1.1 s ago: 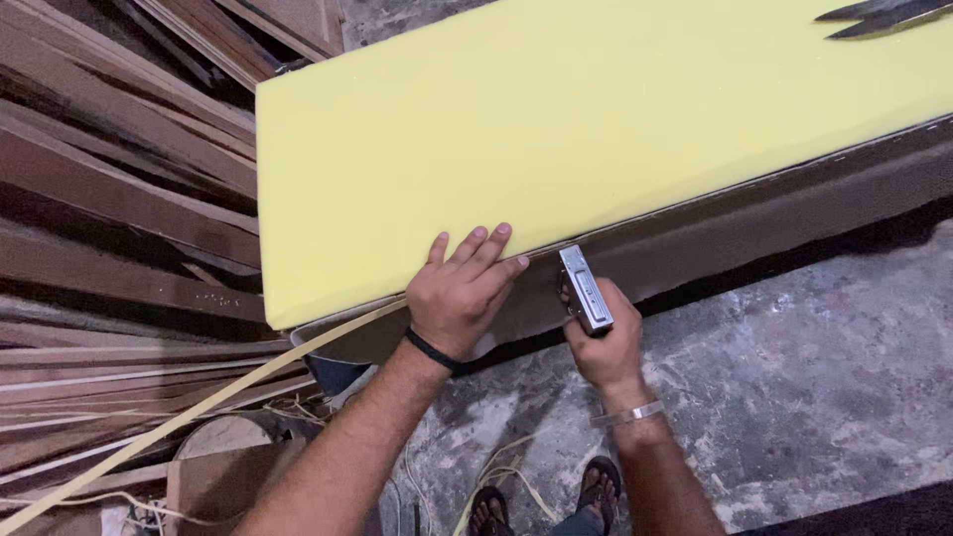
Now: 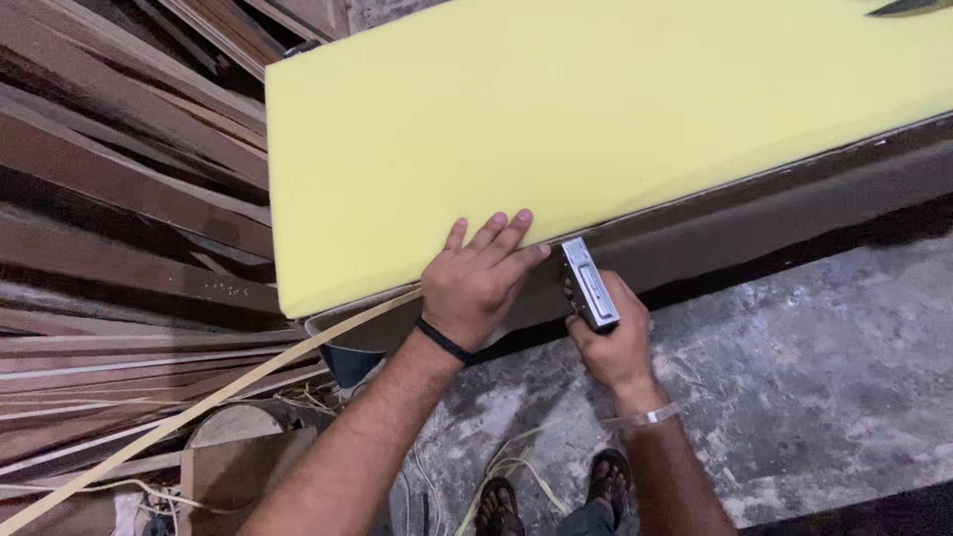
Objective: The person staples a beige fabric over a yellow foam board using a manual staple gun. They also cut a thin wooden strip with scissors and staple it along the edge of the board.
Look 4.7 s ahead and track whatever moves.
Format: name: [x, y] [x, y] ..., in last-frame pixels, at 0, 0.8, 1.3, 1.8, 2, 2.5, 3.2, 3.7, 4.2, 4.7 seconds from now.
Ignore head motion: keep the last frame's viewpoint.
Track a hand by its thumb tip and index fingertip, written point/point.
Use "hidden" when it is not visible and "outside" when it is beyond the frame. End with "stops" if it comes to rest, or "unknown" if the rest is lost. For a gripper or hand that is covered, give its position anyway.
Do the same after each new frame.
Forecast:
metal staple gun: [590, 286] [626, 349] outside outside outside outside outside outside outside [582, 45]
long thin wooden strip: [216, 398] [177, 406] hidden hidden hidden hidden hidden [209, 417] stops
left hand: [529, 267]/[541, 245] [445, 277]/[455, 258] [774, 229]/[785, 177] outside outside outside outside outside outside [461, 114]/[511, 109]
right hand: [575, 314]/[579, 277] [607, 384]/[604, 331] outside outside outside outside outside outside outside [637, 19]/[569, 25]

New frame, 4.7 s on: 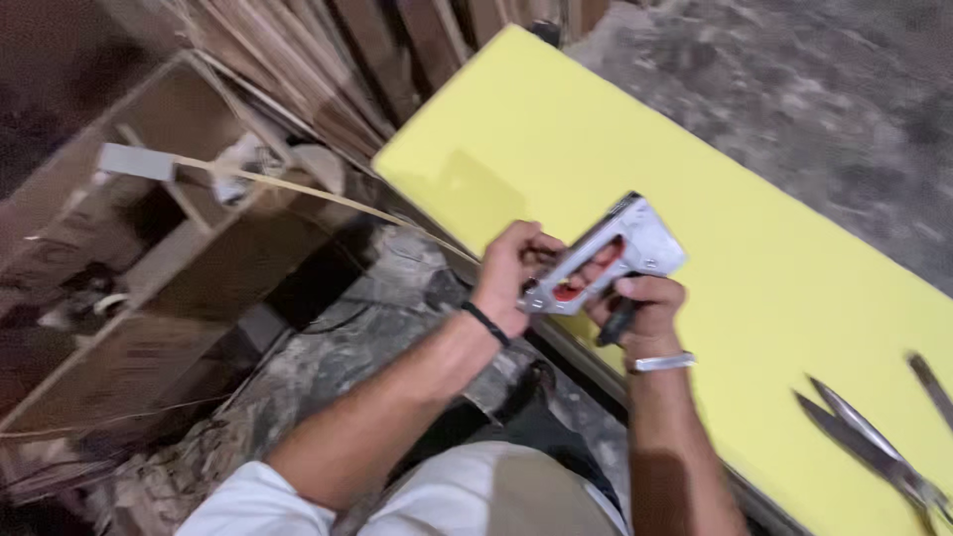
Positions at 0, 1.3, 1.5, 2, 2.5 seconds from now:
metal staple gun: [603, 261] [501, 329] [505, 326] [493, 313] [508, 323]
long thin wooden strip: [305, 191] [309, 143] [320, 155] stops
left hand: [535, 221]/[556, 244] [469, 248]/[484, 250] [478, 263]/[489, 262] [472, 270]/[483, 267] [471, 270]/[485, 265]
right hand: [622, 281]/[601, 249] [472, 332]/[498, 323] [478, 324]/[500, 317] [482, 310]/[488, 312] [486, 326]/[508, 319]

